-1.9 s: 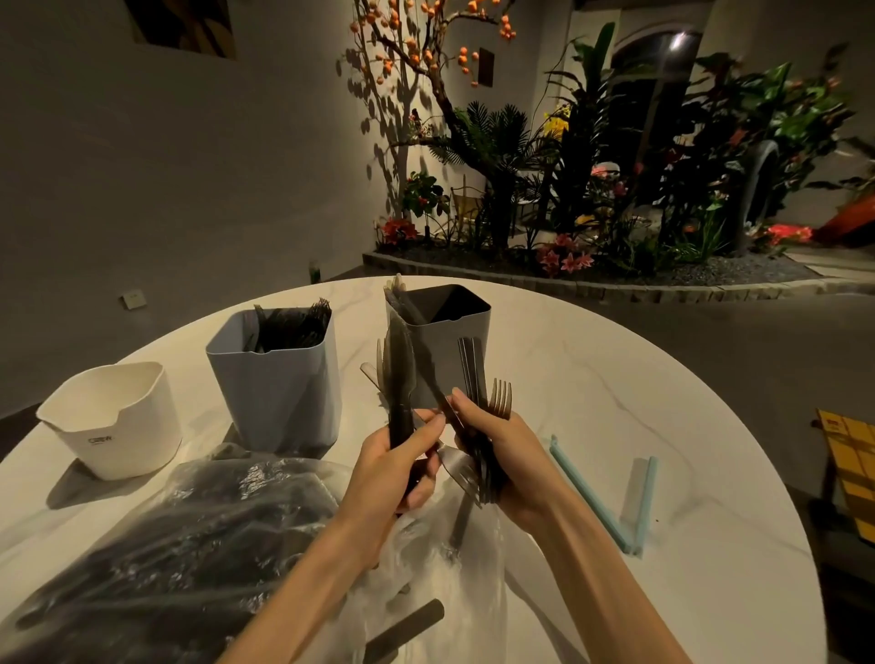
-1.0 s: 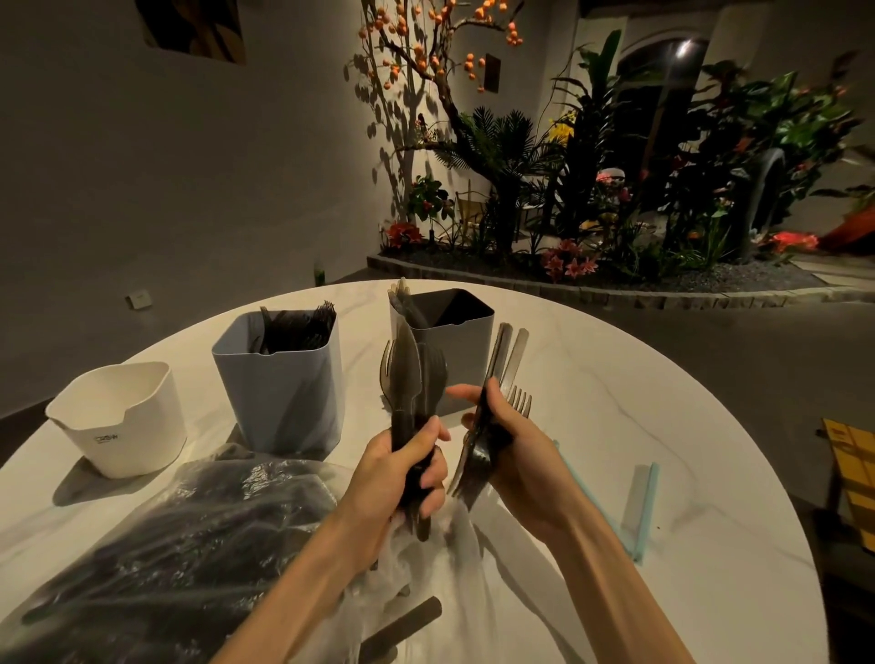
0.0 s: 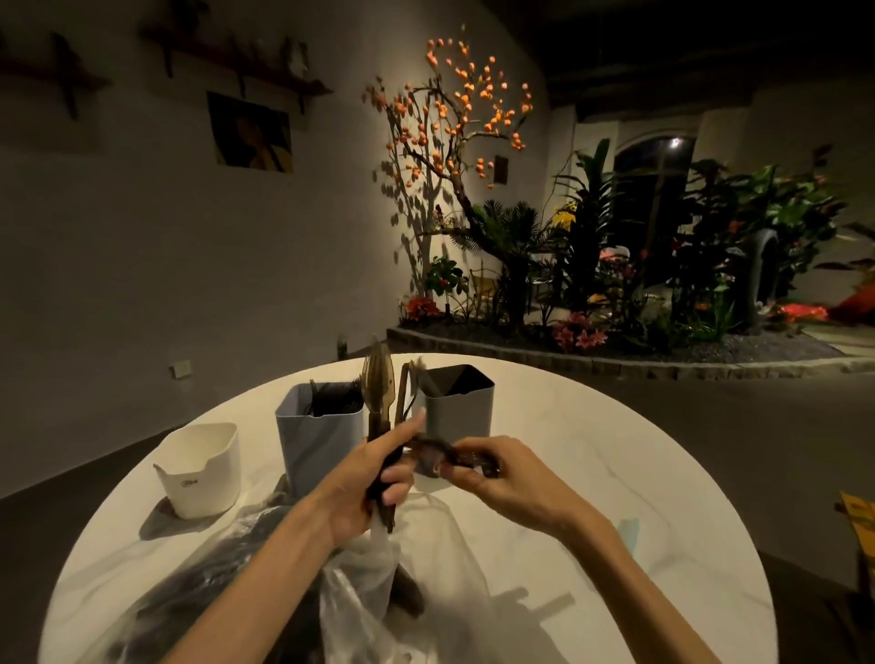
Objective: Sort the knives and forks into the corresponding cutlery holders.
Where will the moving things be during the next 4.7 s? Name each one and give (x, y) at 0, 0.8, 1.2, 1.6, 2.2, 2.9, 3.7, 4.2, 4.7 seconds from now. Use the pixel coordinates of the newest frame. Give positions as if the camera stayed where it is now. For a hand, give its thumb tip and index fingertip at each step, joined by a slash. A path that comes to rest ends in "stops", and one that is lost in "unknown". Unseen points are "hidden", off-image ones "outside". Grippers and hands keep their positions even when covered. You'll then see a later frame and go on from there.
bunch of dark plastic knives: (380, 431) (412, 440) (418, 446) (425, 463) (395, 453) (374, 453) (411, 457) (425, 454) (434, 475)
bunch of dark plastic forks: (458, 456) (511, 451) (526, 451) (522, 466) (503, 475) (457, 460) (482, 453) (466, 445) (513, 441)
left hand: (427, 420)/(424, 448) (449, 448)/(460, 456) (453, 461)/(467, 471) (472, 485)/(475, 509) (442, 454)/(437, 464) (415, 457)/(393, 494) (425, 455)/(442, 456) (436, 471)/(445, 453) (431, 488)/(436, 472)
right hand: (439, 464)/(433, 468) (479, 419)/(480, 438) (508, 417)/(498, 441) (484, 428)/(487, 439) (458, 457)/(462, 484) (435, 481)/(452, 488) (464, 437)/(454, 455) (440, 433)/(429, 459) (487, 416)/(482, 432)

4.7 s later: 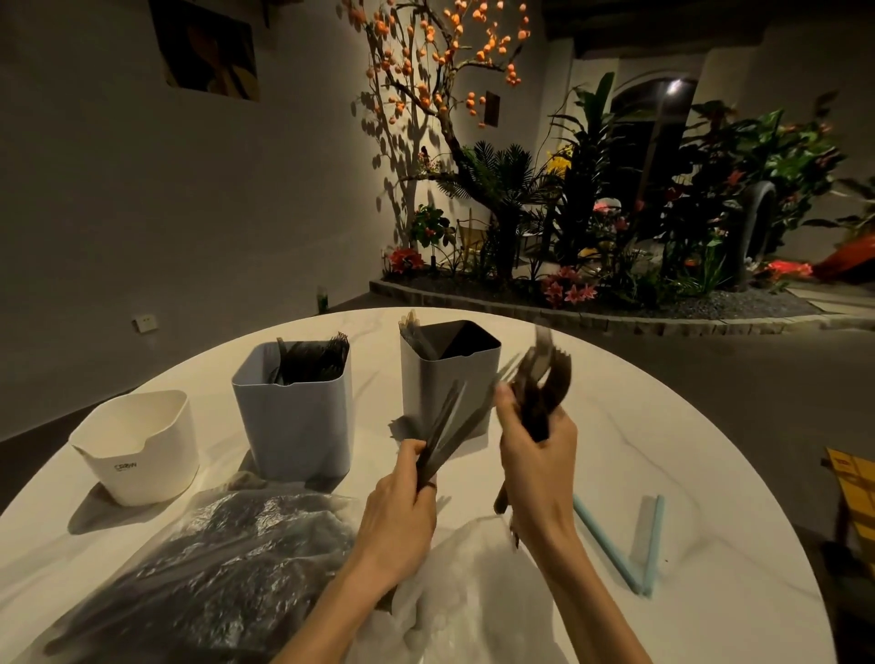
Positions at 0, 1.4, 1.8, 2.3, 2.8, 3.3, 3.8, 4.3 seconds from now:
bunch of dark plastic knives: (432, 455) (294, 355) (198, 330) (222, 339) (193, 339) (252, 350) (460, 277) (418, 334)
bunch of dark plastic forks: (533, 418) (416, 333) (319, 295) (310, 333) (288, 364) (292, 360) stops
left hand: (429, 469)/(435, 452) (356, 359)/(357, 347) (244, 350)/(251, 346) (255, 366)/(255, 359) (234, 362)/(230, 349) (280, 347)/(288, 368) (380, 362)/(388, 347) (379, 365)/(395, 357)
right hand: (502, 387)/(495, 407) (374, 270)/(370, 311) (286, 230)/(300, 274) (264, 281)/(295, 273) (246, 349)/(265, 328) (229, 228)/(228, 252) (471, 179)/(462, 228) (423, 297)/(419, 317)

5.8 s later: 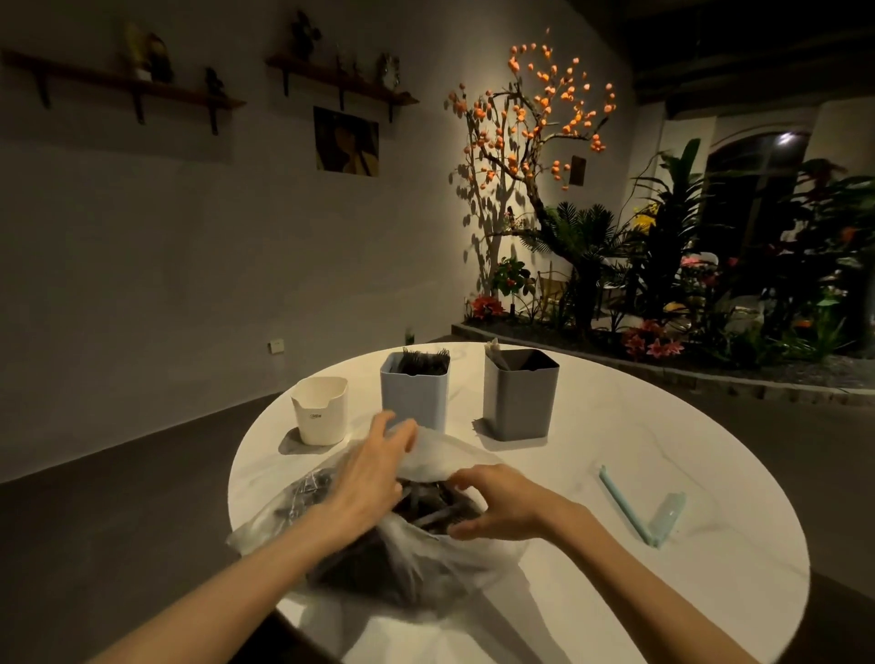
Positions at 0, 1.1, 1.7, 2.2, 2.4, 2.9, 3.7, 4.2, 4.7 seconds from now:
clear plastic bag of cutlery: (383, 527) (390, 538) (389, 537) (390, 548) (393, 555) (389, 560) (390, 530) (378, 517) (393, 545)
bunch of dark plastic forks: hidden hidden hidden (389, 495) (389, 498) (387, 521) (439, 474) (473, 451) (527, 392)
left hand: (389, 477)/(412, 450) (330, 508)/(366, 456) (339, 515)/(382, 444) (368, 496)/(394, 446) (374, 509)/(384, 463) (370, 551)/(380, 489) (399, 477)/(403, 424) (380, 434)/(395, 421) (472, 497)/(485, 496)
right hand: (454, 526)/(448, 480) (375, 519)/(358, 488) (365, 516)/(360, 501) (387, 520)/(383, 504) (372, 521)/(370, 499) (395, 547)/(384, 515) (421, 479)/(424, 478) (451, 459)/(453, 465) (496, 354)/(504, 368)

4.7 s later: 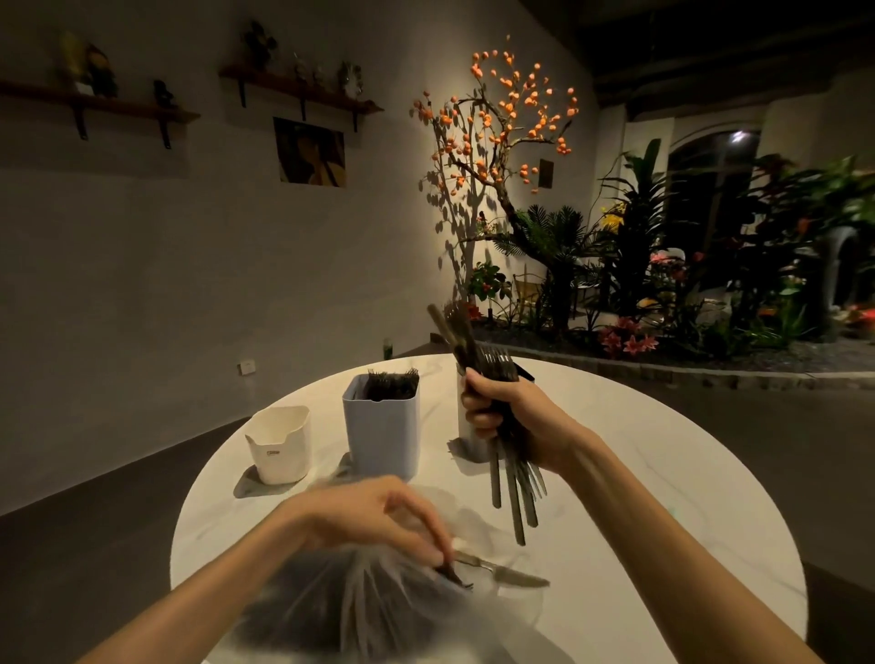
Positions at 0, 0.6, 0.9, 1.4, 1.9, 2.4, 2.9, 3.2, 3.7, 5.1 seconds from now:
clear plastic bag of cutlery: (362, 596) (344, 536) stops
bunch of dark plastic forks: (498, 418) (496, 447) (499, 468) (501, 480) (496, 483) (493, 473) (495, 474) (556, 459) (565, 480) (555, 466)
bunch of dark plastic knives: hidden hidden hidden hidden hidden hidden hidden (483, 492) (494, 486) (471, 473)
left hand: (442, 545)/(456, 542) (518, 513)/(523, 515) (524, 506)/(518, 520) (502, 492)/(515, 489) (508, 486)/(508, 493) (498, 468)/(508, 487) (496, 474)/(511, 473) (499, 482)/(515, 483) (507, 495)/(517, 499) (489, 471)/(505, 475)
right hand: (462, 377)/(471, 393) (468, 409)/(473, 431) (481, 428)/(475, 449) (484, 442)/(467, 464) (476, 450)/(460, 470) (493, 441)/(481, 465) (501, 438)/(489, 455) (580, 425)/(558, 424) (551, 422)/(545, 432) (541, 427)/(528, 444)

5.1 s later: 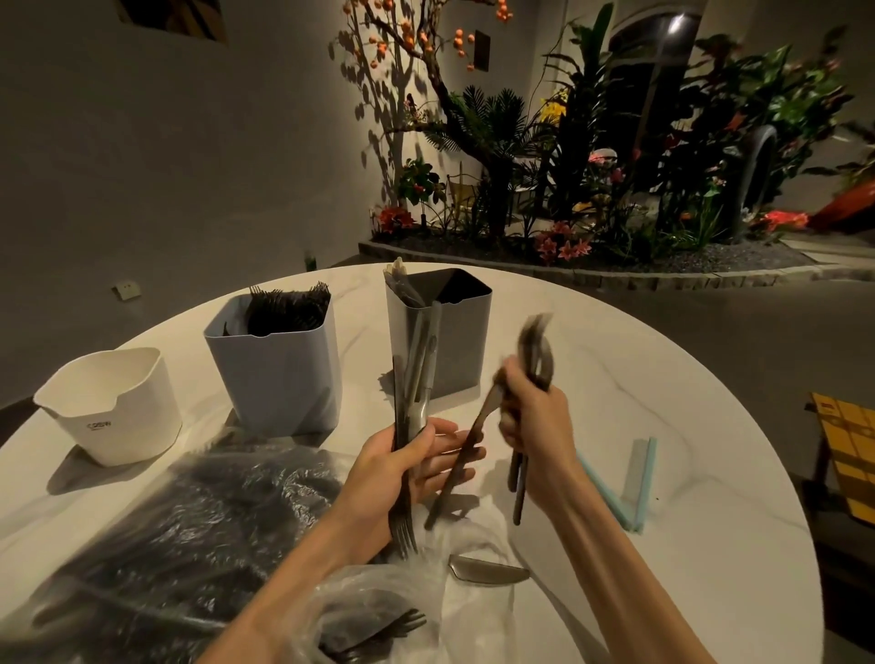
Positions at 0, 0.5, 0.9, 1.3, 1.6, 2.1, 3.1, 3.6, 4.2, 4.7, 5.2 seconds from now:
bunch of dark plastic forks: (528, 411) (552, 410) (536, 416) (538, 427) (485, 441) (515, 410) (473, 415) (490, 401) (539, 400) (509, 408) (516, 408)
bunch of dark plastic knives: (410, 431) (429, 436) (454, 429) (474, 393) (400, 394) (409, 475) (391, 472) (415, 491) (394, 393) (421, 404) (415, 406)
left hand: (437, 427)/(459, 427) (451, 451)/(481, 454) (439, 422)/(492, 450) (441, 430)/(455, 412) (387, 392)/(418, 379) (432, 430)/(432, 458) (384, 408)/(397, 406) (420, 412)/(444, 433) (447, 362)/(412, 414) (455, 404)/(442, 435) (456, 404)/(434, 428)
right hand: (508, 358)/(489, 384) (549, 332)/(534, 371) (493, 364)/(487, 379) (531, 356)/(531, 381) (449, 384)/(449, 397) (467, 367)/(455, 376) (420, 426)/(431, 439) (455, 380)/(452, 388) (492, 360)/(507, 402) (455, 383)/(470, 423) (471, 372)/(483, 425)

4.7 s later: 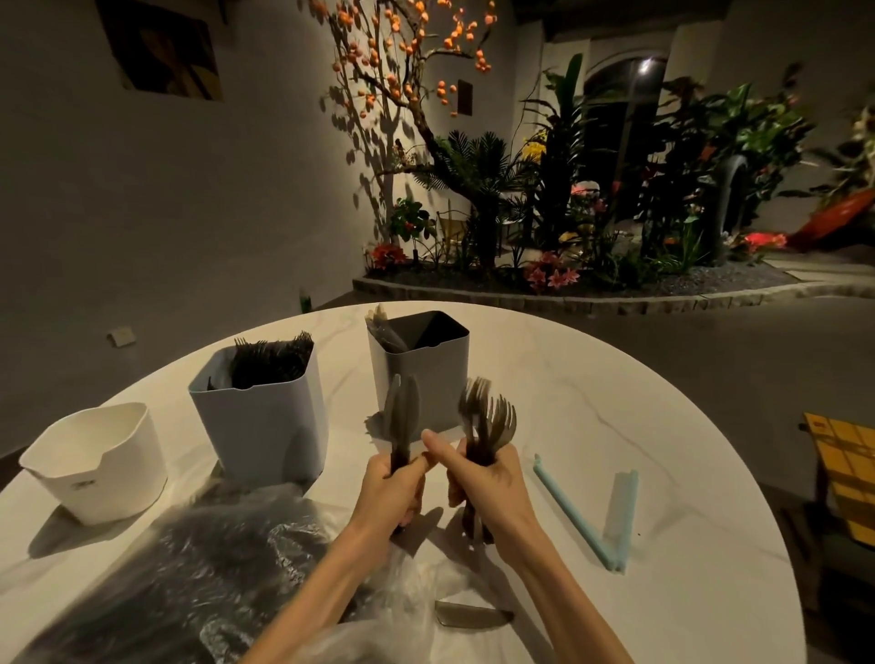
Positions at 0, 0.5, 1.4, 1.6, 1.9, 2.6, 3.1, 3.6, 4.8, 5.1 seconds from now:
bunch of dark plastic forks: (483, 452) (489, 451) (359, 365) (281, 369) (188, 349) (150, 256) (188, 321) (217, 361) (229, 361) (229, 361)
bunch of dark plastic knives: (401, 449) (394, 451) (305, 443) (254, 441) (169, 416) (116, 341) (139, 364) (138, 369) (381, 324) (369, 325)
left hand: (435, 447)/(421, 480) (436, 447)/(414, 472) (362, 452)/(363, 477) (309, 455)/(319, 474) (230, 413)/(263, 452) (172, 326)/(194, 343) (196, 368)/(194, 356) (167, 352)/(187, 373) (349, 335)/(357, 315) (337, 342)/(352, 325)
right hand: (430, 429)/(446, 468) (446, 417)/(459, 469) (298, 311)/(327, 347) (224, 316)/(256, 364) (133, 314)/(177, 355) (158, 128)/(201, 189) (176, 224)/(200, 271) (187, 318)/(189, 329) (379, 289)/(378, 288) (391, 268)/(385, 266)

